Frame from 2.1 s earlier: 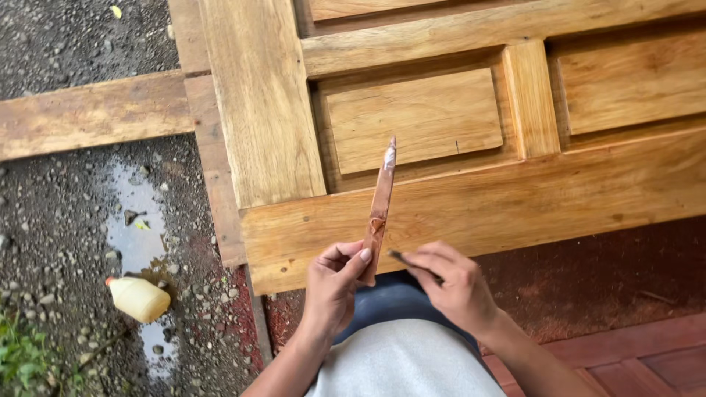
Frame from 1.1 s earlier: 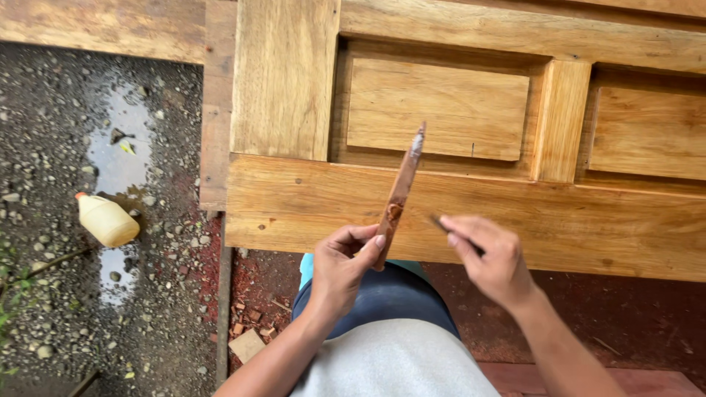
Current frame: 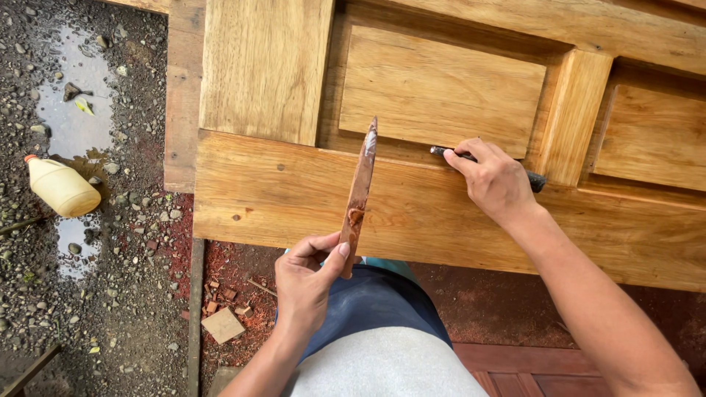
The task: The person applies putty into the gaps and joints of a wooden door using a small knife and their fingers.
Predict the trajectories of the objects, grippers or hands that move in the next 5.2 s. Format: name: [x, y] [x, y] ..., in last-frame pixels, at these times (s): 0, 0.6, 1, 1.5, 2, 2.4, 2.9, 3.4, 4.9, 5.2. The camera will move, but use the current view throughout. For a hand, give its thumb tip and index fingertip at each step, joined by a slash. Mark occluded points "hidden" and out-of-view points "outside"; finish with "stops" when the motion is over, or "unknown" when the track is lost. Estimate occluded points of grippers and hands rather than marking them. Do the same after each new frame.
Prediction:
pointed wooden stick with putty: [357, 198] [331, 210] [338, 188] [343, 146] [371, 146] [385, 164] [384, 149] [365, 138] [349, 130] [354, 133]
small knife with black handle: [488, 165] [486, 171] [493, 173] [488, 181] [398, 218] [406, 229] [423, 211] [451, 157] [430, 190] [406, 210]
left hand: [346, 247]/[344, 239] [327, 259]/[321, 248] [330, 239]/[327, 229] [327, 196]/[326, 189] [348, 195]/[349, 192] [363, 198]/[364, 195] [358, 190]/[362, 187] [349, 183]/[346, 173] [336, 173]/[333, 165] [337, 171]/[342, 167]
right hand: [462, 157]/[448, 155] [481, 173]/[467, 159] [471, 165]/[447, 157] [472, 176]/[463, 161] [376, 207]/[373, 187] [383, 215]/[382, 201] [405, 197]/[395, 179] [434, 149]/[423, 135] [414, 159]/[411, 139] [381, 180]/[374, 151]

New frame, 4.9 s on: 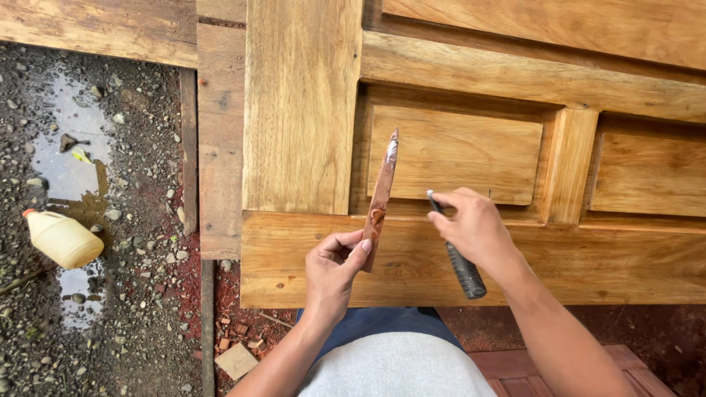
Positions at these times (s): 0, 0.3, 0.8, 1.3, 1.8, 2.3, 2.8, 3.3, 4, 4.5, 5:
pointed wooden stick with putty: [379, 202] [384, 204] [389, 204] [398, 213] [402, 212] [384, 203] [382, 199] [375, 200] [412, 252] [435, 249] [478, 222]
small knife with black handle: [453, 246] [443, 278] [446, 302] [441, 274] [451, 268] [478, 217] [476, 221] [438, 261] [485, 329] [506, 316] [531, 291]
left hand: [372, 243]/[367, 233] [374, 241]/[374, 234] [377, 243]/[376, 233] [381, 251]/[384, 244] [384, 255]/[380, 243] [370, 247]/[365, 233] [368, 245]/[364, 231] [362, 244]/[358, 230] [405, 300]/[398, 286] [425, 292]/[419, 283] [464, 266]/[458, 264]
right hand: [436, 218]/[431, 199] [417, 251]/[408, 224] [411, 277]/[400, 252] [411, 263]/[408, 253] [423, 256]/[411, 252] [448, 206]/[437, 200] [448, 213]/[439, 211] [421, 235]/[420, 216] [465, 304]/[458, 287] [490, 310]/[486, 294] [507, 277]/[506, 262]

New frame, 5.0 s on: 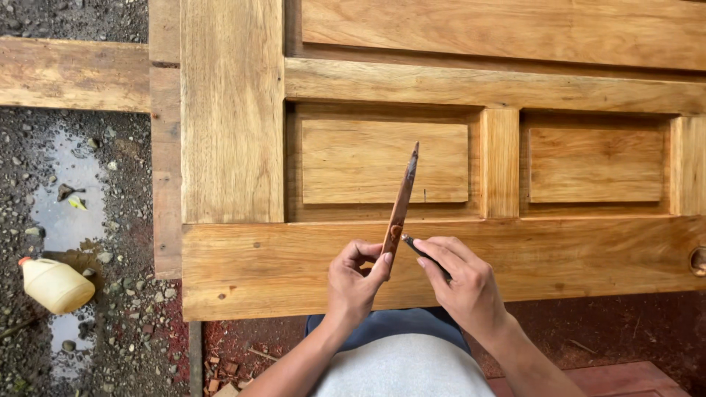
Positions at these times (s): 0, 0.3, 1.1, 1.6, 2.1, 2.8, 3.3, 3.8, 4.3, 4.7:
pointed wooden stick with putty: [399, 212] [406, 210] [427, 212] [388, 213] [385, 215] [383, 217] [386, 213] [397, 211] [380, 216] [380, 216]
small knife with black handle: [441, 269] [451, 258] [482, 256] [478, 209] [477, 195] [471, 228] [472, 241] [444, 245] [474, 214] [477, 193]
left hand: [389, 255]/[386, 255] [400, 250]/[398, 249] [421, 259]/[418, 257] [391, 257]/[388, 255] [388, 259]/[385, 259] [386, 259]/[383, 257] [389, 256]/[388, 255] [398, 255]/[396, 253] [384, 258]/[382, 256] [384, 259]/[382, 258]
right hand: [421, 258]/[415, 242] [429, 253]/[423, 237] [452, 252]/[445, 242] [458, 212]/[449, 199] [450, 198]/[439, 191] [444, 210]/[442, 190] [439, 226]/[434, 207] [422, 243]/[412, 233] [455, 218]/[445, 206] [450, 196]/[441, 191]

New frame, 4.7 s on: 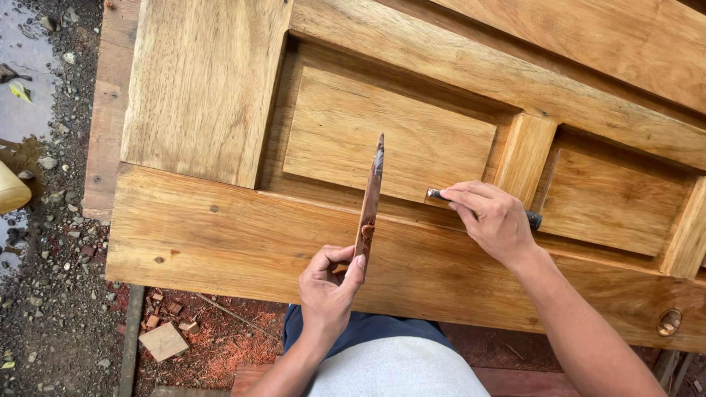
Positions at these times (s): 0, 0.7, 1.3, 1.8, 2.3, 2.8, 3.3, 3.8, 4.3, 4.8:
pointed wooden stick with putty: [368, 207] [365, 205] [364, 206] [403, 209] [386, 207] [380, 208] [389, 206] [397, 206] [394, 205] [384, 206]
small knife with black handle: [483, 208] [466, 242] [461, 259] [457, 256] [492, 177] [486, 161] [475, 204] [457, 236] [473, 215] [488, 166]
left hand: [360, 258]/[358, 255] [356, 256]/[353, 253] [356, 256]/[353, 252] [393, 253]/[392, 247] [382, 252]/[380, 248] [379, 255]/[377, 250] [389, 254]/[385, 249] [395, 250]/[392, 248] [394, 249]/[389, 247] [386, 252]/[383, 248]
right hand: [451, 203]/[443, 194] [440, 217]/[443, 194] [429, 227]/[432, 207] [426, 258]/[425, 243] [461, 188]/[452, 187] [460, 175]/[443, 187] [466, 207]/[444, 200] [435, 242]/[419, 230] [456, 218]/[439, 213] [462, 176]/[439, 183]

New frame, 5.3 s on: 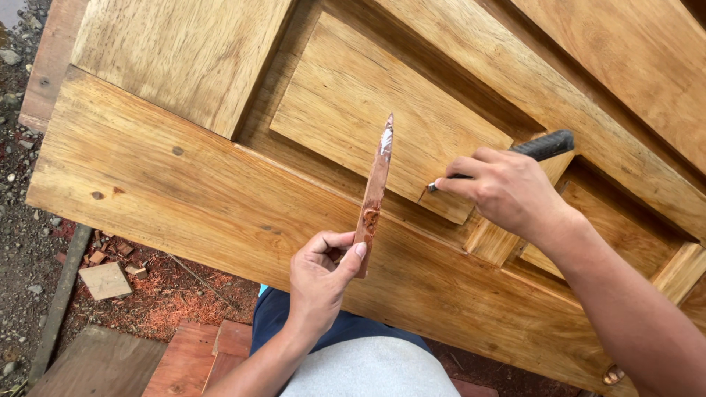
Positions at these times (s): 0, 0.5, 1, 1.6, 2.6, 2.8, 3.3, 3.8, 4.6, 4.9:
pointed wooden stick with putty: [374, 196] [370, 197] [376, 197] [376, 196] [409, 205] [415, 207] [396, 217] [410, 230] [413, 213] [411, 212]
small knife with black handle: [502, 161] [500, 157] [465, 254] [471, 250] [490, 294] [459, 300] [435, 303] [442, 308] [454, 291] [439, 295]
left hand: [363, 247]/[359, 242] [359, 247]/[356, 243] [361, 246]/[356, 239] [358, 245]/[356, 239] [388, 257]/[384, 246] [389, 261]/[386, 252] [379, 263]/[374, 255] [388, 274]/[389, 264] [390, 265]/[388, 258] [389, 263]/[388, 258]
right hand: [469, 180]/[441, 184] [467, 176]/[437, 186] [438, 216]/[441, 190] [439, 209]/[443, 185] [461, 281]/[461, 256] [437, 289]/[437, 265] [411, 297]/[413, 273] [414, 295]/[415, 280] [431, 276]/[431, 254] [414, 286]/[416, 261]

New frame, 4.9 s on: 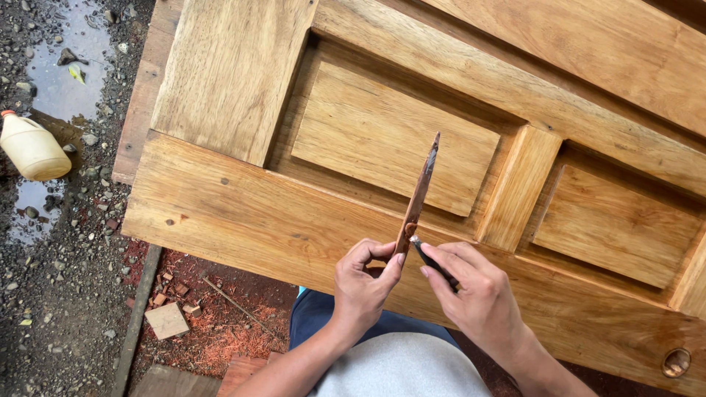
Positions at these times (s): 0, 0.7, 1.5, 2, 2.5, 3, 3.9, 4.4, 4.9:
pointed wooden stick with putty: [414, 208] [415, 216] [428, 210] [391, 201] [386, 199] [386, 196] [388, 201] [398, 206] [384, 202]
small knife with black handle: [445, 273] [453, 282] [469, 274] [477, 237] [472, 222] [463, 223] [456, 266] [461, 251] [471, 222]
left hand: [401, 255]/[400, 251] [403, 259]/[405, 251] [406, 262]/[407, 252] [381, 250]/[379, 243] [378, 248]/[375, 240] [376, 244]/[374, 238] [380, 247]/[378, 240] [386, 254]/[383, 247] [375, 246]/[373, 242]
right hand: [422, 269]/[420, 246] [426, 276]/[424, 258] [440, 267]/[428, 258] [457, 235]/[452, 218] [447, 212]/[439, 202] [449, 216]/[444, 208] [438, 239]/[437, 214] [441, 246]/[433, 238] [446, 213]/[439, 202]

